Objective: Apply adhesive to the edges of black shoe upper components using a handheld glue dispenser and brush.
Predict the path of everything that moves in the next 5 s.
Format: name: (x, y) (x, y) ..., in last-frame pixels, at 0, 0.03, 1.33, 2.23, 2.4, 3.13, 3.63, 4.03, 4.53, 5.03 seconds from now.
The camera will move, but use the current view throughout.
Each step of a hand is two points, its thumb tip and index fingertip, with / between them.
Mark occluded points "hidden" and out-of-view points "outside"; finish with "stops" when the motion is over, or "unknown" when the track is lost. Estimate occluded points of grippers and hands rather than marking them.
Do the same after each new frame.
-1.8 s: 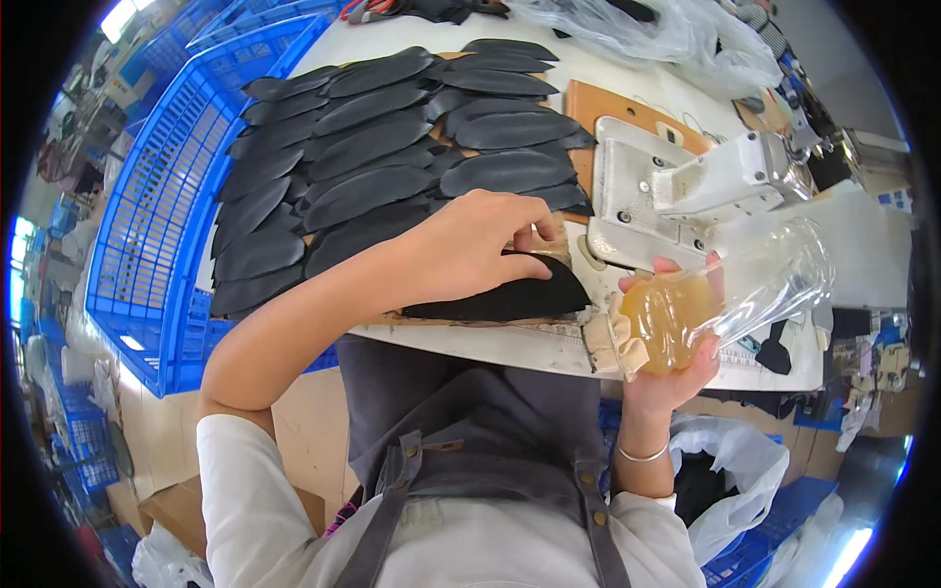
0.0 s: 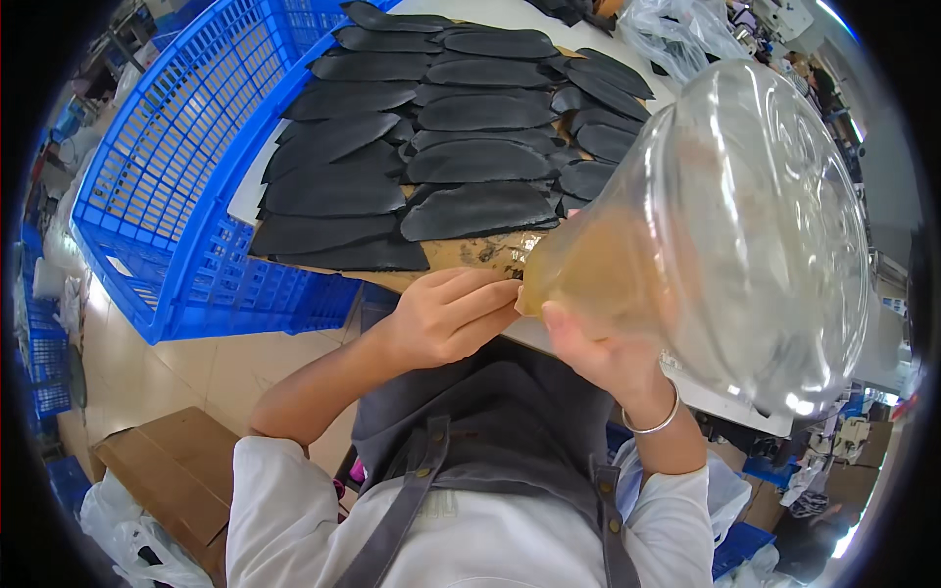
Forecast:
clear plastic glue bottle: (691, 250) (691, 247) (732, 270) (756, 349) (762, 351) (737, 327) stops
black shoe upper piece: hidden hidden (562, 286) (562, 286) (562, 286) (569, 287) (602, 228) (343, 36) (466, 24) outside
left hand: (500, 316)/(512, 303) (499, 317)/(513, 303) (493, 307)/(516, 299) (634, 340)/(662, 311) (626, 332)/(655, 306) (628, 320)/(642, 297) (621, 250)/(610, 238) outside outside outside
right hand: (536, 322)/(603, 209) (538, 319)/(607, 208) (604, 321)/(648, 269) (759, 357)/(758, 320) (765, 365)/(760, 316) (737, 387)/(707, 284) stops

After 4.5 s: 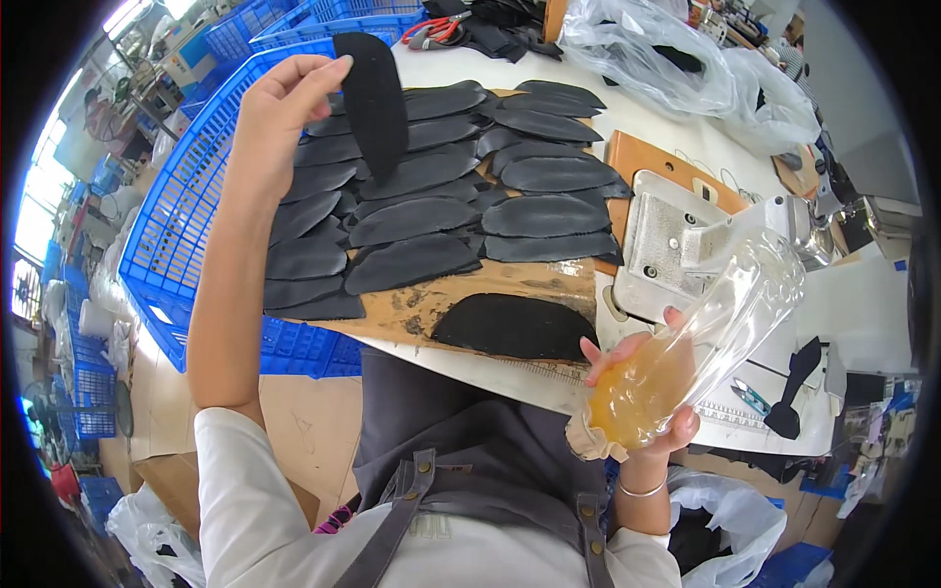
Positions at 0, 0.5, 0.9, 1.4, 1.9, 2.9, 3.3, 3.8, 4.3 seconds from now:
clear plastic glue bottle: (691, 350) (688, 351) (686, 349) (688, 348) (643, 291) (732, 303) (529, 303) (777, 386) (746, 367)
black shoe upper piece: (375, 106) (293, 97) (337, 110) (339, 122) stops
black shoe upper piece: (516, 325) (516, 325) (516, 325) (516, 325) (516, 325) (516, 325) (516, 325) (516, 325) (556, 335)
left hand: (340, 63)/(340, 71) (268, 67)/(263, 76) (356, 110)/(350, 112) (357, 117)/(337, 112) (431, 353)/(445, 338) (441, 349)/(445, 339) (437, 351)/(435, 341) (451, 351)/(432, 330) (561, 373)/(593, 320)
right hand: (695, 410)/(665, 302) (695, 411)/(669, 302) (694, 409)/(666, 305) (690, 407)/(670, 304) (528, 360)/(633, 237) (638, 335)/(723, 294) (459, 363)/(493, 290) (730, 373)/(783, 350) (738, 380)/(747, 334)

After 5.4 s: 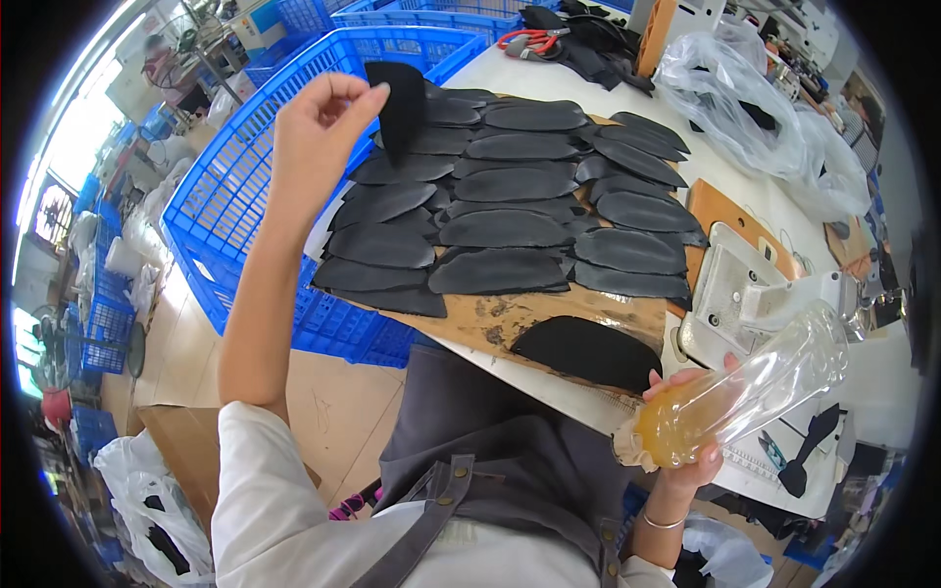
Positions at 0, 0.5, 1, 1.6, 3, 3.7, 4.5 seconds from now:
clear plastic glue bottle: (735, 392) (735, 392) (740, 337) (720, 298) (782, 418) (754, 403) (736, 387)
black shoe upper piece: (400, 109) (430, 136) (421, 135) stops
black shoe upper piece: (588, 351) (588, 351) (588, 351) (588, 351) (588, 351) (594, 356) (410, 165)
left hand: (390, 98)/(378, 107) (442, 142)/(427, 136) (501, 360)/(522, 344) (501, 358)/(515, 353) (617, 406)/(649, 354) (628, 361)/(627, 346) (422, 159)/(408, 161)
right hand: (717, 445)/(726, 350) (724, 440)/(727, 347) (658, 384)/(741, 294) (583, 352)/(627, 306) (764, 419)/(787, 390) (736, 455)/(750, 359) (716, 435)/(733, 344)

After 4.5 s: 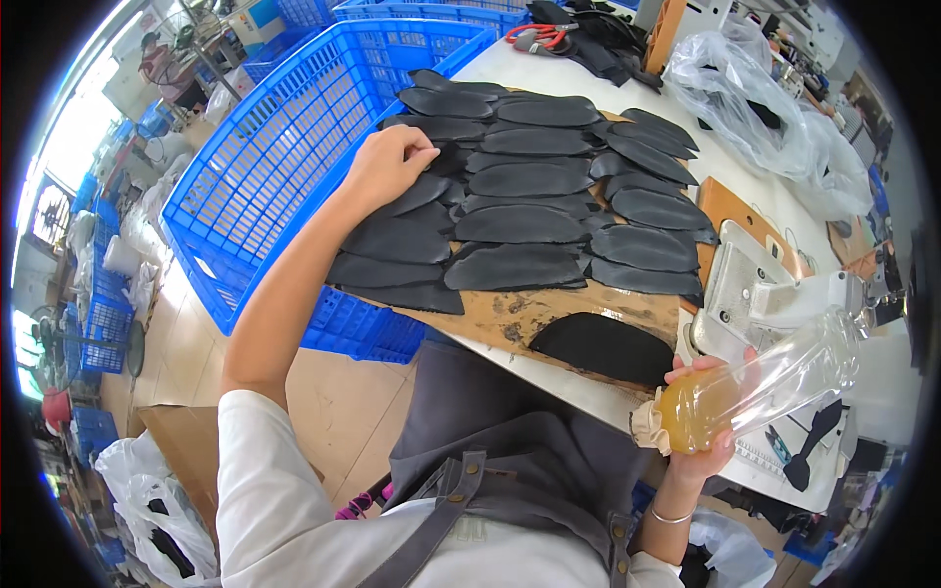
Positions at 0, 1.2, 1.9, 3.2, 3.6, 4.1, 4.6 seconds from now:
clear plastic glue bottle: (750, 385) (723, 340) (754, 310) (787, 421) (791, 426) (755, 412) (748, 410)
black shoe upper piece: (603, 347) (603, 347) (603, 347) (603, 347) (601, 346) (616, 351) (489, 168)
left hand: (436, 153)/(421, 155) (523, 356)/(540, 349) (526, 350)/(538, 348) (639, 396)/(670, 349) (637, 378)/(666, 345) (648, 367)/(645, 351) (475, 147)/(464, 145)
right hand: (732, 431)/(746, 342) (577, 365)/(687, 292) (625, 349)/(711, 293) (765, 416)/(798, 394) (770, 426)/(801, 396) (729, 470)/(738, 360) (739, 462)/(742, 359)

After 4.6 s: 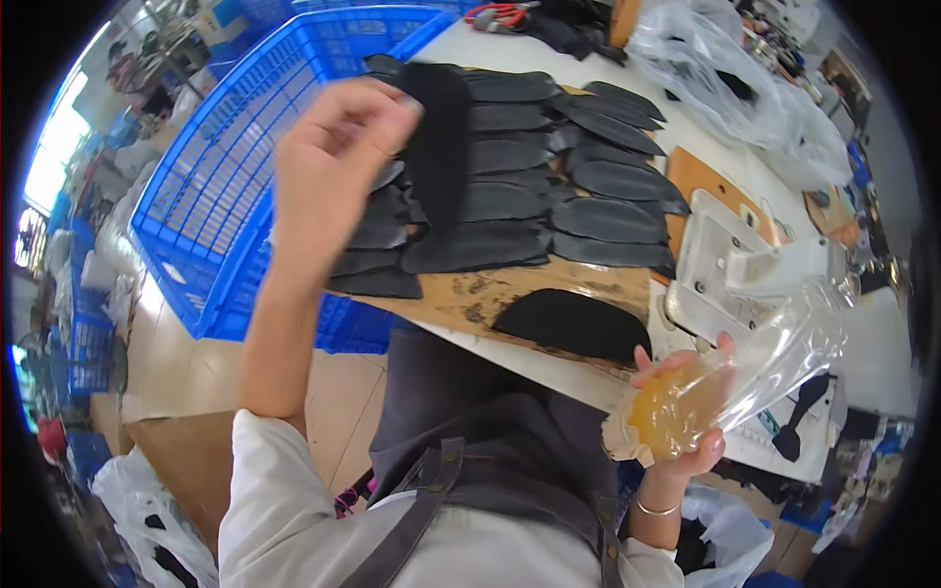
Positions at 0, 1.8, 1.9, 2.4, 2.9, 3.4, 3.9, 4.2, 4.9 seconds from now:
clear plastic glue bottle: (728, 379) (777, 358) (750, 366) (799, 373) (774, 385) (750, 390) (721, 367) (722, 362) (713, 316)
black shoe upper piece: (438, 147) (358, 177) stops
black shoe upper piece: (573, 323) (573, 323) (573, 323) (573, 323) (573, 323) (595, 324) (440, 179) (358, 232) (349, 216)
left hand: (416, 124)/(405, 123) (486, 336)/(500, 326) (485, 335)/(500, 326) (502, 341)/(496, 326) (612, 364)/(637, 318) (615, 346)/(616, 325) (400, 165)/(390, 161) (351, 220)/(342, 214) (472, 333)/(493, 320)
right hand: (722, 434)/(718, 326) (678, 355)/(769, 325) (602, 367)/(721, 304) (742, 370)/(803, 366) (753, 387)/(779, 357) (742, 433)/(745, 335) (711, 416)/(715, 323) (719, 407)/(719, 318) (617, 358)/(720, 263)

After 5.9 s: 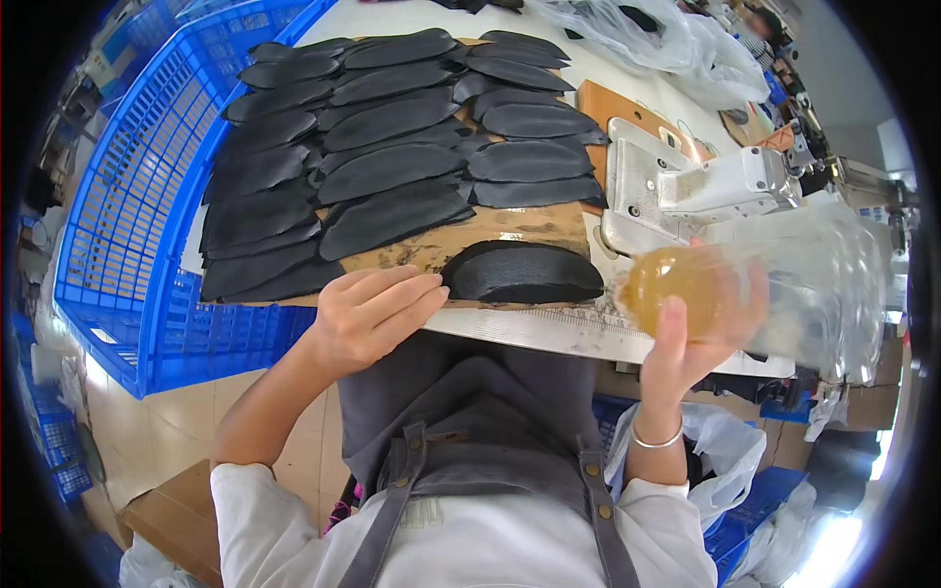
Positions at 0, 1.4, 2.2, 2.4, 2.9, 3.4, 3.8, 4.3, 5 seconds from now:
clear plastic glue bottle: (750, 291) (740, 301) (685, 294) (685, 289) (703, 302) (637, 213) (612, 195) (747, 291) (753, 298)
black shoe upper piece: (523, 273) (554, 272) (508, 198) (242, 93) (270, 262) stops
left hand: (423, 304)/(436, 293) (555, 289)/(567, 249) (491, 195)/(473, 188) (225, 157)/(207, 161) (292, 284)/(269, 284) (425, 311)/(441, 291) (420, 309)/(435, 298) (422, 304)/(439, 292) (468, 308)/(465, 274)
right hand: (654, 296)/(731, 249) (720, 306)/(737, 271) (684, 351)/(661, 249) (690, 342)/(661, 242) (719, 357)/(691, 244) (503, 301)/(613, 173) (468, 294)/(539, 194) (638, 298)/(738, 242) (710, 290)/(752, 272)

